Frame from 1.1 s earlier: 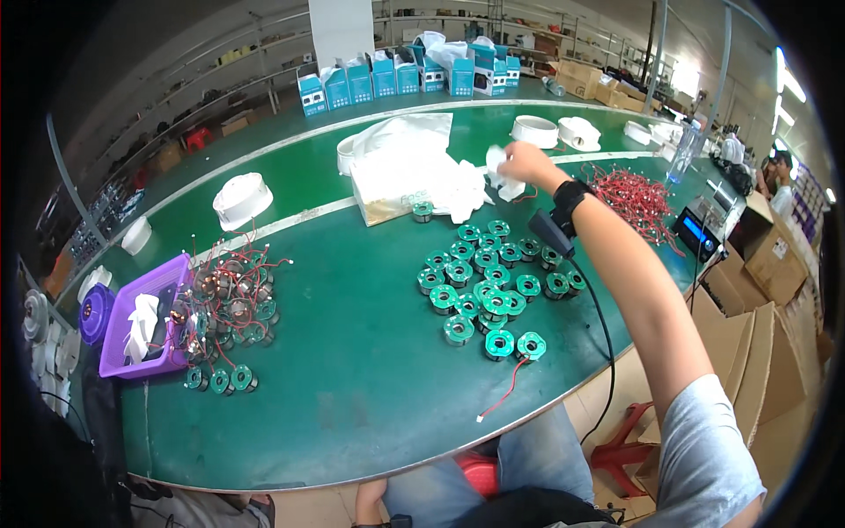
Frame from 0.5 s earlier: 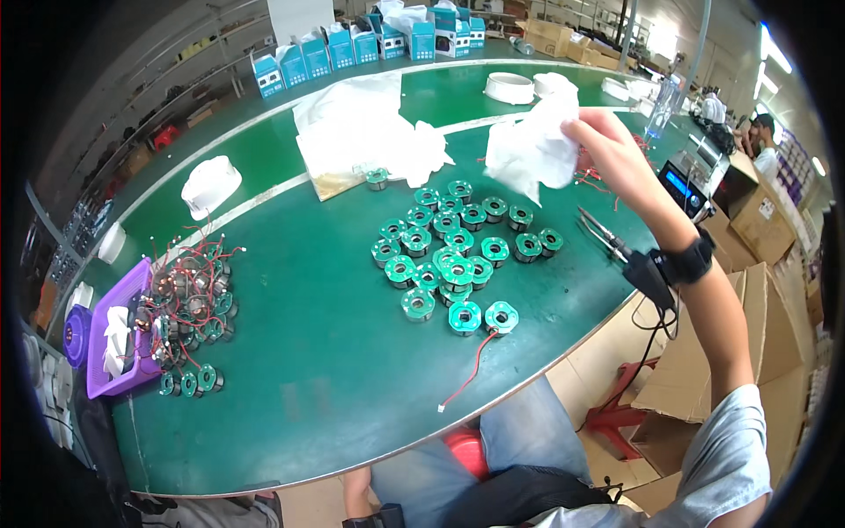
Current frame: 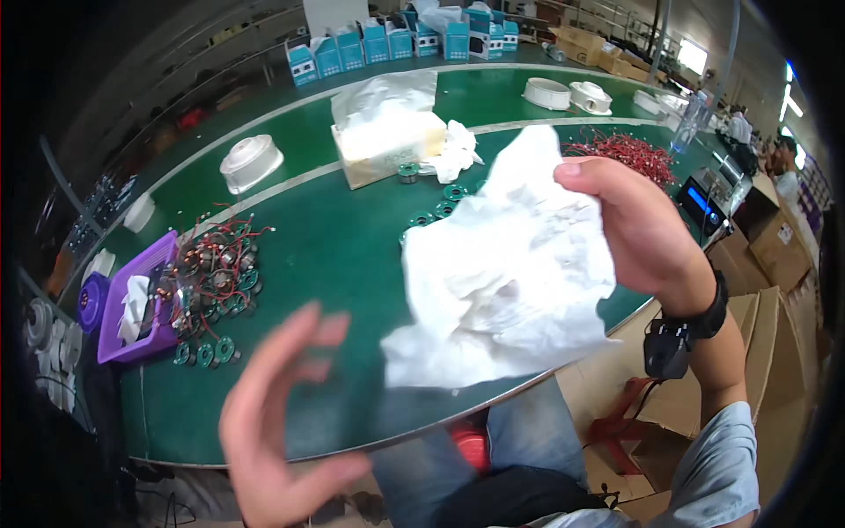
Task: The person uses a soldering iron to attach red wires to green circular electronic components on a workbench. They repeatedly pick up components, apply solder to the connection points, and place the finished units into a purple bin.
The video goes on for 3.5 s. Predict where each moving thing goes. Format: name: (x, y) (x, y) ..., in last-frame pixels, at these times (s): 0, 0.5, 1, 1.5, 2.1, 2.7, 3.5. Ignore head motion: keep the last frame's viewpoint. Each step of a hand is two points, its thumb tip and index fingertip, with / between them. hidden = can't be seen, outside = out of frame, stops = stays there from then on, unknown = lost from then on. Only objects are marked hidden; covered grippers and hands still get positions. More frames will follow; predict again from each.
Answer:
white tissue: (504, 271) (335, 198) (383, 217) (475, 255) (452, 247) (371, 222) (328, 233)
green circular component with red wire: (519, 314) (519, 314) (510, 311) (507, 340) (512, 337) stops
left hand: (364, 447)/(307, 325) (295, 214)/(343, 194) (370, 215)/(378, 212) (491, 279)/(472, 209) (487, 277)/(497, 246) (321, 217)/(346, 205) (277, 222)/(300, 211)
right hand: (570, 165)/(519, 175) (557, 160)/(542, 185) (516, 369)/(506, 347) (536, 398)/(541, 385) (524, 403)/(524, 382) (586, 260)/(582, 223) (576, 261)/(583, 239)

